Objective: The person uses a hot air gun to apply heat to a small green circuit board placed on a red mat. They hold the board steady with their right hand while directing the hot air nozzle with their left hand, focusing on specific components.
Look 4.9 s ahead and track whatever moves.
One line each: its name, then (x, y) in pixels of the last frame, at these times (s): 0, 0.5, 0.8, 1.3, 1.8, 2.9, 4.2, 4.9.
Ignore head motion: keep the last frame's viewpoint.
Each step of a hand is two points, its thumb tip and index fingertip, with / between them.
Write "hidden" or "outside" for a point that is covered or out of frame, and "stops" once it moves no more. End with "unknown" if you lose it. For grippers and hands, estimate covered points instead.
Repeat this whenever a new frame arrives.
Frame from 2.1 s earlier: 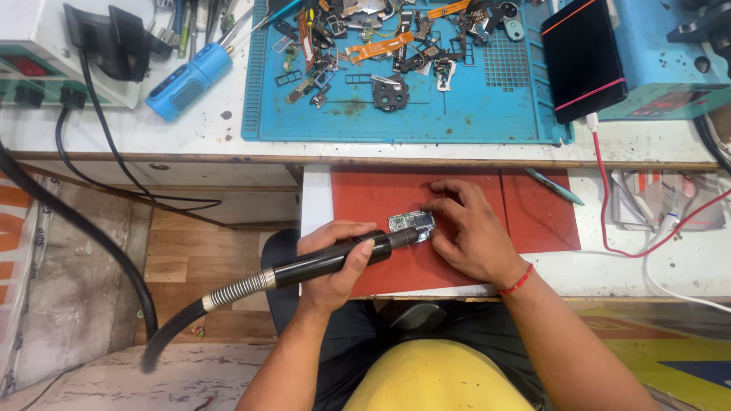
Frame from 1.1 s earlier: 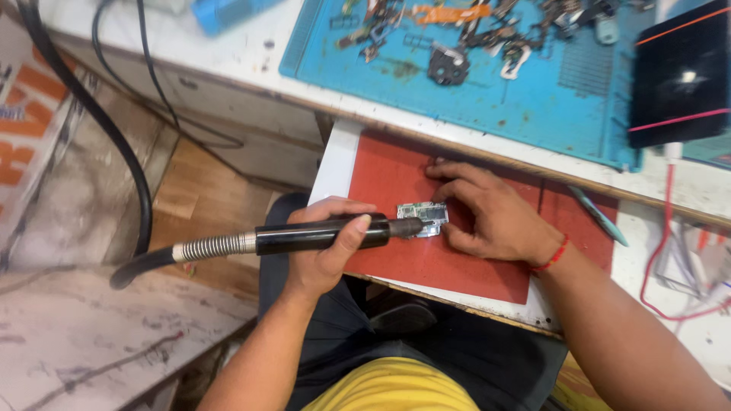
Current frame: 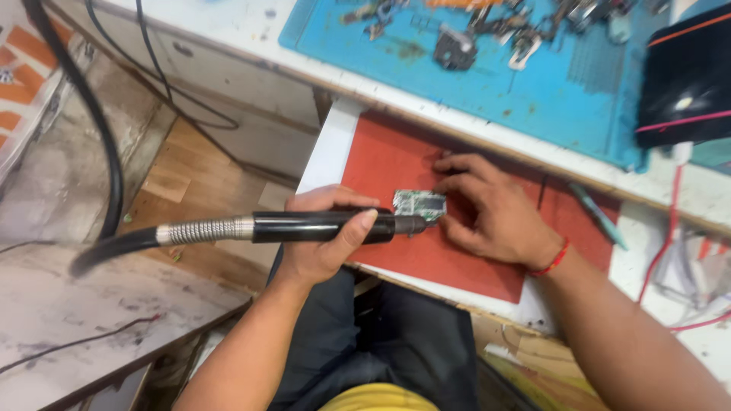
black hot air gun: (323, 226) (316, 232) (322, 239) (329, 241) (317, 227) (317, 219) (320, 228) (311, 217)
small green circuit board: (419, 207) (424, 208) (423, 238) (426, 223) (416, 204) stops
left hand: (370, 215)/(368, 207) (361, 219)/(364, 204) (361, 219)/(360, 210) (373, 232)/(370, 219) (366, 212)/(363, 200) (363, 200)/(358, 186) (366, 218)/(365, 203) (356, 198)/(351, 188)
right hand: (445, 220)/(438, 189) (451, 224)/(447, 192) (449, 251)/(443, 221) (449, 237)/(446, 207) (441, 212)/(437, 183) stops

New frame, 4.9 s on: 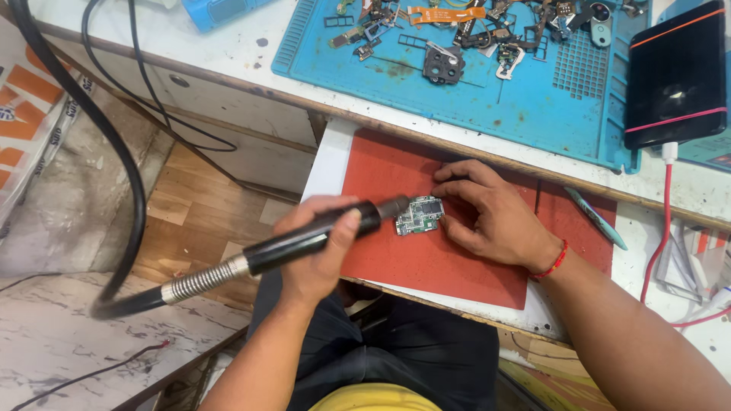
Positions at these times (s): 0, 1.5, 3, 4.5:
black hot air gun: (312, 237) (322, 249) (308, 231) (315, 241)
left hand: (355, 215)/(350, 204) (367, 236)/(366, 216) (346, 209)/(345, 197) (358, 226)/(358, 210)

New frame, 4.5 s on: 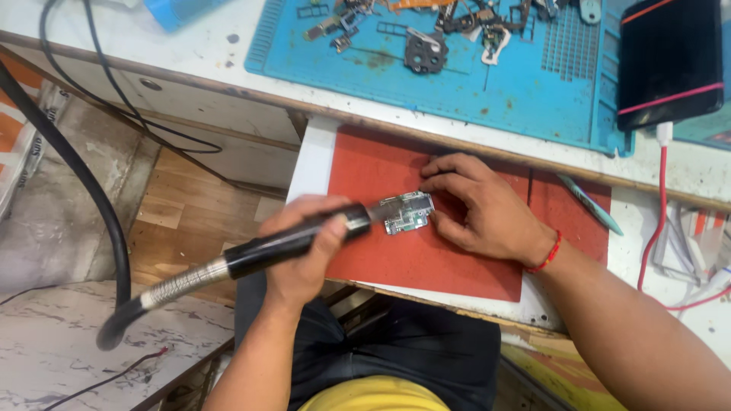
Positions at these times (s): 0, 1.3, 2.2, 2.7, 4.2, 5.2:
black hot air gun: (298, 241) (288, 237) (300, 243) (293, 232) (303, 247) (284, 234)
small green circuit board: (407, 212) (421, 206) (405, 213) (409, 210) (405, 205) (415, 199)
left hand: (342, 223)/(342, 205) (328, 211)/(325, 197) (344, 220)/(338, 205) (335, 208)/(331, 198) (349, 233)/(345, 214) (318, 206)/(317, 198)

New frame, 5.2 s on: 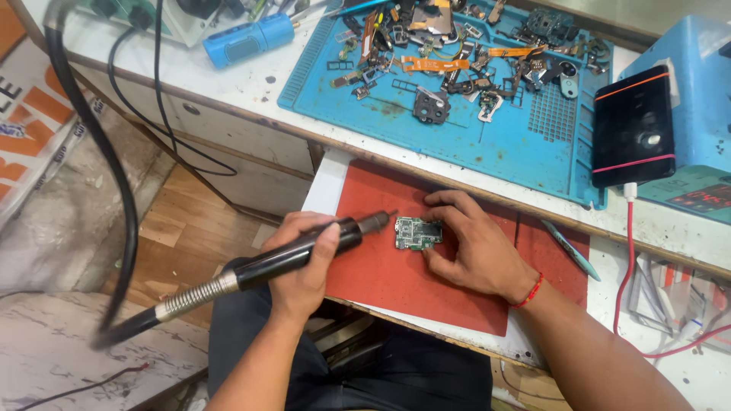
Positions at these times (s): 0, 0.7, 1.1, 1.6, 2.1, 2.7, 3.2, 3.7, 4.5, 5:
black hot air gun: (299, 253) (297, 257) (296, 255) (302, 255) (307, 257) (305, 257) (306, 250) (318, 263) (305, 251) (307, 252)
small green circuit board: (418, 233) (418, 232) (417, 233) (414, 236) (411, 231) (406, 238) (403, 239) (406, 236) (413, 235) (421, 232)
left hand: (334, 230)/(332, 223) (338, 237)/(336, 229) (334, 233)/(331, 225) (343, 233)/(337, 224) (351, 245)/(347, 230) (351, 239)/(342, 225) (350, 232)/(341, 219) (368, 259)/(361, 239) (348, 231)/(340, 222) (351, 236)/(346, 224)

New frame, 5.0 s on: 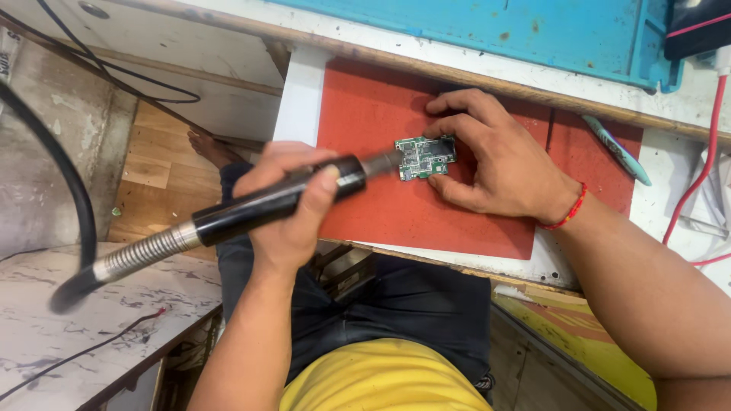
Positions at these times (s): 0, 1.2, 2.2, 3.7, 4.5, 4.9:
black hot air gun: (280, 201) (297, 217) (279, 204) (268, 203) (270, 217) (259, 205)
left hand: (333, 175)/(327, 159) (356, 198)/(344, 174) (332, 173)/(321, 156) (323, 175)/(307, 157) (331, 197)/(319, 170) (312, 178)/(305, 161)

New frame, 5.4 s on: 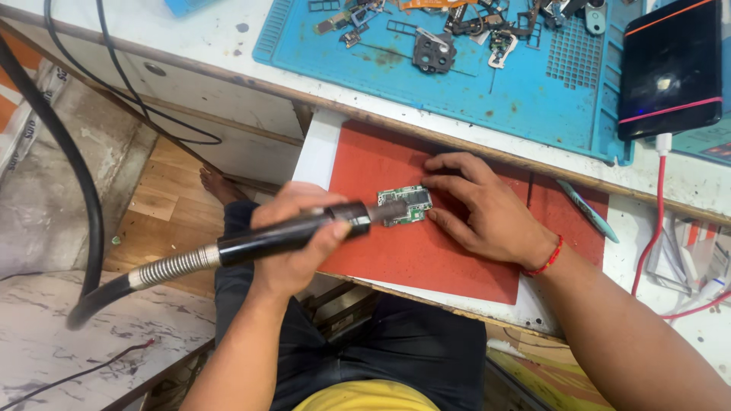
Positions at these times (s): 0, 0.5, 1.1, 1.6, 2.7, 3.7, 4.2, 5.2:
left hand: (345, 225)/(338, 210) (355, 232)/(348, 207) (348, 219)/(337, 192) (355, 224)/(346, 198) (333, 212)/(324, 193) (352, 243)/(349, 217) (346, 229)/(338, 213) (345, 222)/(333, 199)

